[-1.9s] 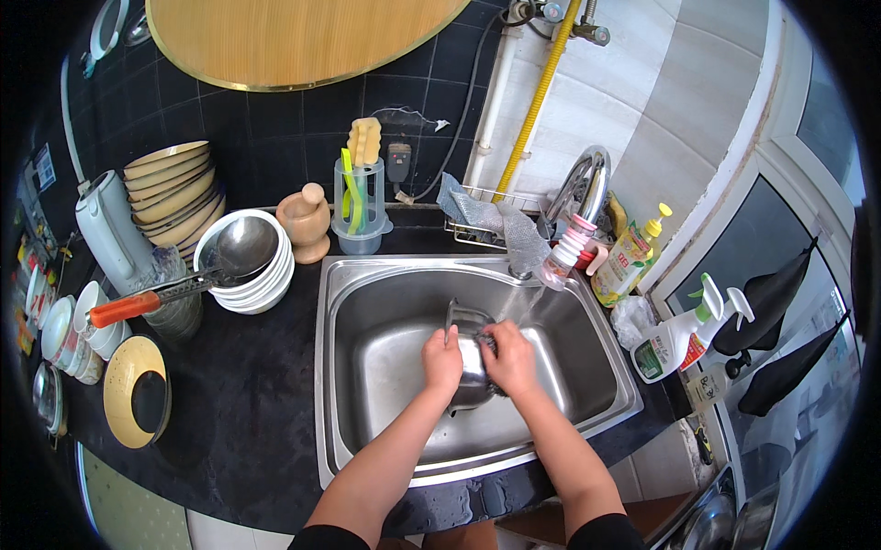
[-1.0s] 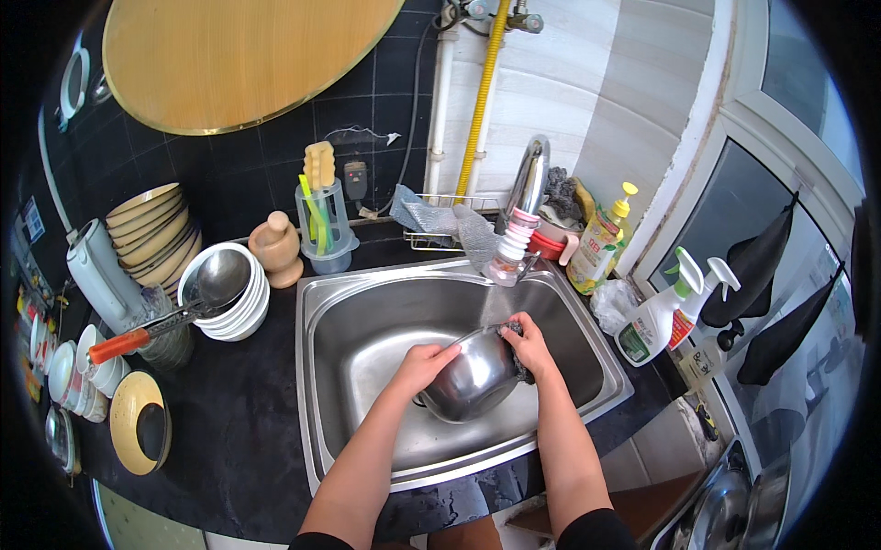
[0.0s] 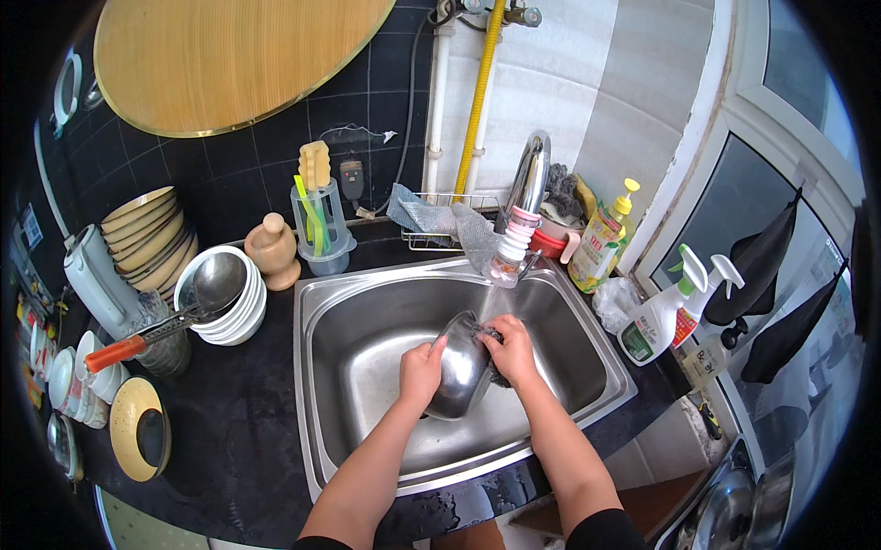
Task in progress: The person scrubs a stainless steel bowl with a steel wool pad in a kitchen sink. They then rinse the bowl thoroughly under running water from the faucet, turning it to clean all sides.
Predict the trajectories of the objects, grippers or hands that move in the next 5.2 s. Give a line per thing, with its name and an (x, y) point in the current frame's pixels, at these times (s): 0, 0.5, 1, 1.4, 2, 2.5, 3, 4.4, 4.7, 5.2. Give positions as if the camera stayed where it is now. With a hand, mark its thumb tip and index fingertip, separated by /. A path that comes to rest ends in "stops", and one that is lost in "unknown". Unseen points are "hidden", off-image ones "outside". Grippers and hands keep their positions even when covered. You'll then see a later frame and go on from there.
stainless steel bowl: (460, 366) (456, 368) (460, 362) (460, 364) (481, 363) (464, 375) (457, 372) (451, 356) (454, 353) (458, 351)
steel wool pad: (490, 338) (476, 361) (445, 388) (447, 384) (530, 352) (455, 369) (469, 346) (478, 350) (462, 352) (504, 326)
left hand: (442, 338)/(431, 364) (443, 339)/(434, 364) (435, 336)/(442, 353) (437, 336)/(443, 353) (444, 345)/(446, 364) (435, 339)/(432, 363) (434, 337)/(432, 362) (402, 332)/(416, 343) stops
right hand: (479, 342)/(482, 332) (468, 366)/(465, 356) (448, 379)/(445, 370) (453, 376)/(445, 369) (516, 325)/(519, 322) (456, 366)/(455, 353) (467, 354)/(465, 344) (478, 350)/(476, 339) (468, 350)/(468, 339) (495, 329)/(500, 321)

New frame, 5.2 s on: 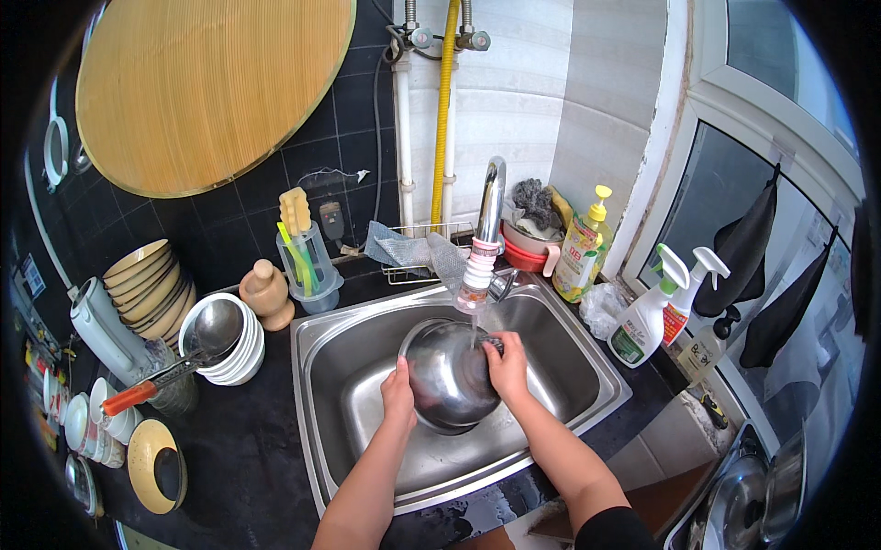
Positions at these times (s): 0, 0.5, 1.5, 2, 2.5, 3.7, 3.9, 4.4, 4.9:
stainless steel bowl: (452, 373) (447, 377) (435, 375) (444, 375) (441, 377) (461, 392) (457, 397) (454, 374) (450, 389)
steel wool pad: (493, 345) (469, 367) (498, 378) (451, 379) (453, 370) (476, 342) (453, 375) hidden hidden
left hand: (398, 358)/(416, 365) (413, 356)/(423, 375) (376, 361)/(392, 375) (406, 357)/(410, 379) (409, 357)/(415, 381) (411, 362)/(437, 383) (410, 363)/(431, 389) (403, 357)/(423, 388) (423, 359)/(431, 388)
right hand: (484, 349)/(489, 340) (464, 376)/(462, 365) (489, 341)/(485, 339) (451, 381)/(446, 371) (456, 371)/(452, 361) (465, 353)/(470, 345) (449, 382)/(450, 372) (438, 400)/(436, 390) (450, 378)/(452, 366)

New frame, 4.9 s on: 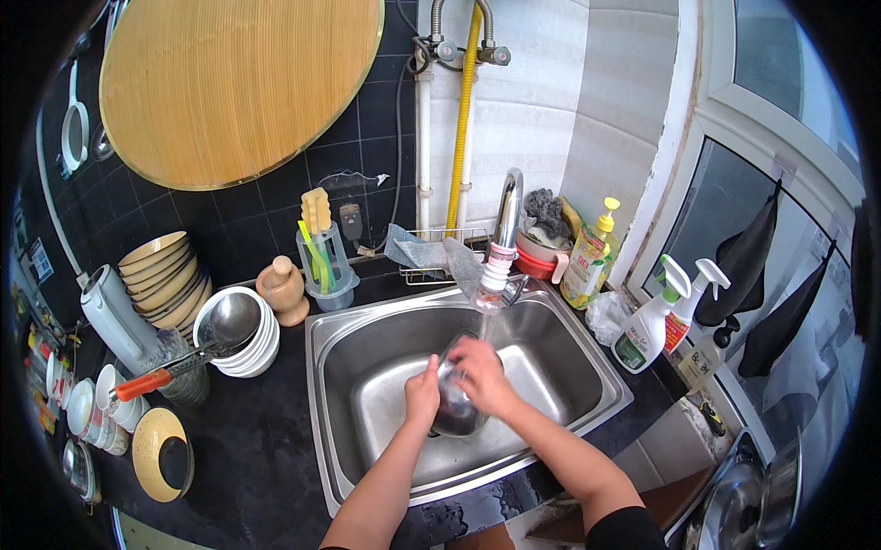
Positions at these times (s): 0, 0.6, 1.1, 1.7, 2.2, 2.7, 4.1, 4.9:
stainless steel bowl: (460, 388) (487, 379) (480, 375) (474, 384) (468, 385) (464, 389) (447, 376) (451, 363)
steel wool pad: hidden (549, 369) (532, 355) (485, 326) (474, 342) (472, 357) (454, 361) (492, 345)
left hand: (435, 358)/(441, 387) (431, 351)/(444, 371) (424, 352)/(443, 369) (423, 355)/(440, 385) (423, 355)/(437, 388) (427, 357)/(439, 388) (400, 360)/(420, 365) (408, 361)/(429, 357)
right hand: (460, 377)/(463, 365) (527, 333)/(527, 328) (516, 332)/(520, 333) (469, 342)/(472, 330) (463, 350)/(467, 343) (464, 364)/(467, 356) (457, 366)/(450, 343) (494, 347)/(492, 333)

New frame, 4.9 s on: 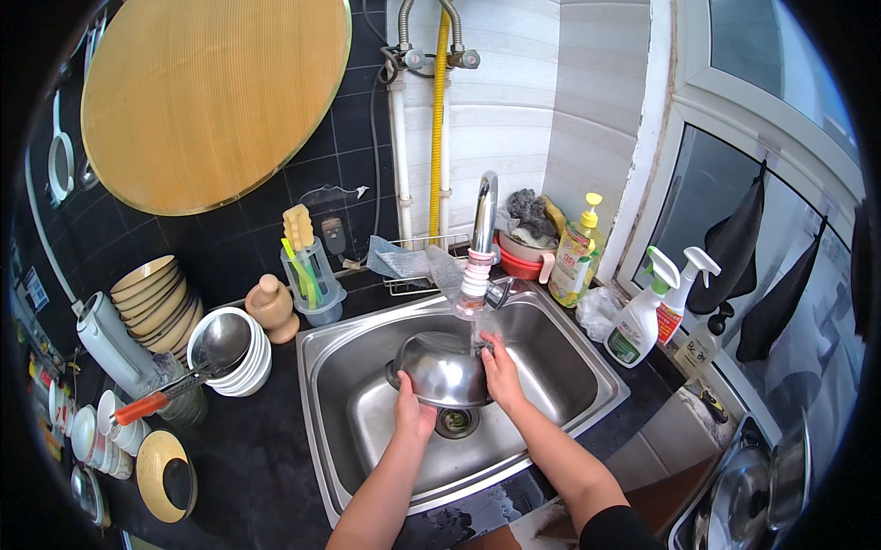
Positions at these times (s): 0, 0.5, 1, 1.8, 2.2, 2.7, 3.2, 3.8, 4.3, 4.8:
stainless steel bowl: (443, 370) (435, 363) (425, 359) (455, 369) (462, 368) (464, 365) (460, 371) (461, 395) (470, 404) (452, 378)
steel wool pad: (483, 349) (470, 357) (478, 377) (526, 351) (532, 344) (535, 338) (528, 333) (518, 337) (506, 348) (488, 360)
left hand: (401, 371)/(422, 366) (421, 366)/(444, 360) (410, 368)/(437, 357) (390, 371)/(424, 366) (399, 375)/(415, 377) (401, 375)/(418, 377) (397, 377)/(414, 375) (404, 387)/(426, 400) (421, 374)/(448, 412) (431, 403)/(440, 400)
right hand: (485, 351)/(483, 337) (471, 363)/(469, 340) (447, 384)/(436, 355) (517, 342)/(508, 350) (525, 337)/(514, 351) (530, 332)/(517, 345) (524, 330)/(513, 336) (507, 336)/(507, 344) (494, 349)/(505, 352) (476, 371)/(495, 347)

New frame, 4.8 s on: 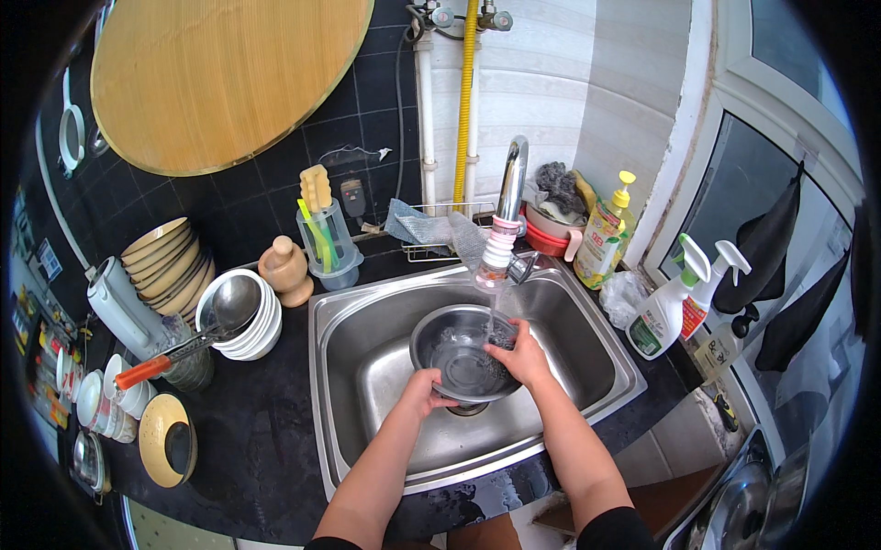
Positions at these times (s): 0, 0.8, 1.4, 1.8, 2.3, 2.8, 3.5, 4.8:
stainless steel bowl: (465, 353) (486, 353) (491, 352) (479, 352) (481, 350) (481, 349) (488, 356) (473, 347)
steel wool pad: (504, 337) (493, 373) hidden hidden hidden hidden hidden (527, 348)
left hand: (441, 377)/(451, 375) (452, 383)/(443, 355) (457, 368)/(452, 356) (456, 364)/(441, 344) (441, 357)/(439, 346) (448, 358)/(436, 341) (451, 368)/(449, 363) (438, 373)/(424, 342)
right hand: (490, 347)/(512, 324) (490, 381)/(491, 369) (482, 344)/(477, 334) (482, 368)/(487, 353) (463, 388)/(460, 369) (469, 375)/(470, 363) (491, 349)/(490, 341) (511, 352)/(532, 347)

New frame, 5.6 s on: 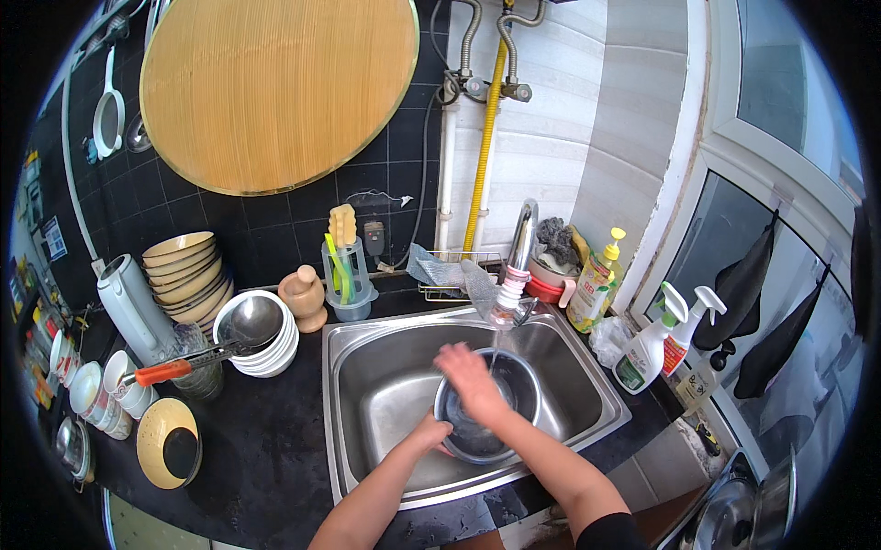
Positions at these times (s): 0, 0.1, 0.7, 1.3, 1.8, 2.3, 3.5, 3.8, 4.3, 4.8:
stainless steel bowl: (489, 406) (491, 395) (491, 390) (493, 395) (458, 372) (493, 386) (467, 374) (465, 377) (461, 393) (475, 390)
steel wool pad: hidden hidden hidden (482, 339) (474, 418) (456, 383) (484, 408) hidden hidden hidden
left hand: (451, 427)/(446, 403) (452, 423)/(449, 404) (460, 423)/(460, 410) (465, 425)/(467, 422) (444, 413)/(426, 395) (464, 425)/(469, 419) (444, 412)/(420, 383) (439, 412)/(420, 388) (445, 384)/(435, 390) (467, 422)/(431, 383)
right hand: (463, 385)/(446, 361) (442, 397)/(419, 380) (496, 352)/(500, 322) (499, 359)/(492, 329) (468, 419)/(493, 408) (464, 399)/(459, 376) (474, 421)/(471, 403) (492, 423)/(479, 406) (466, 431)/(478, 423) (450, 375)/(448, 387)

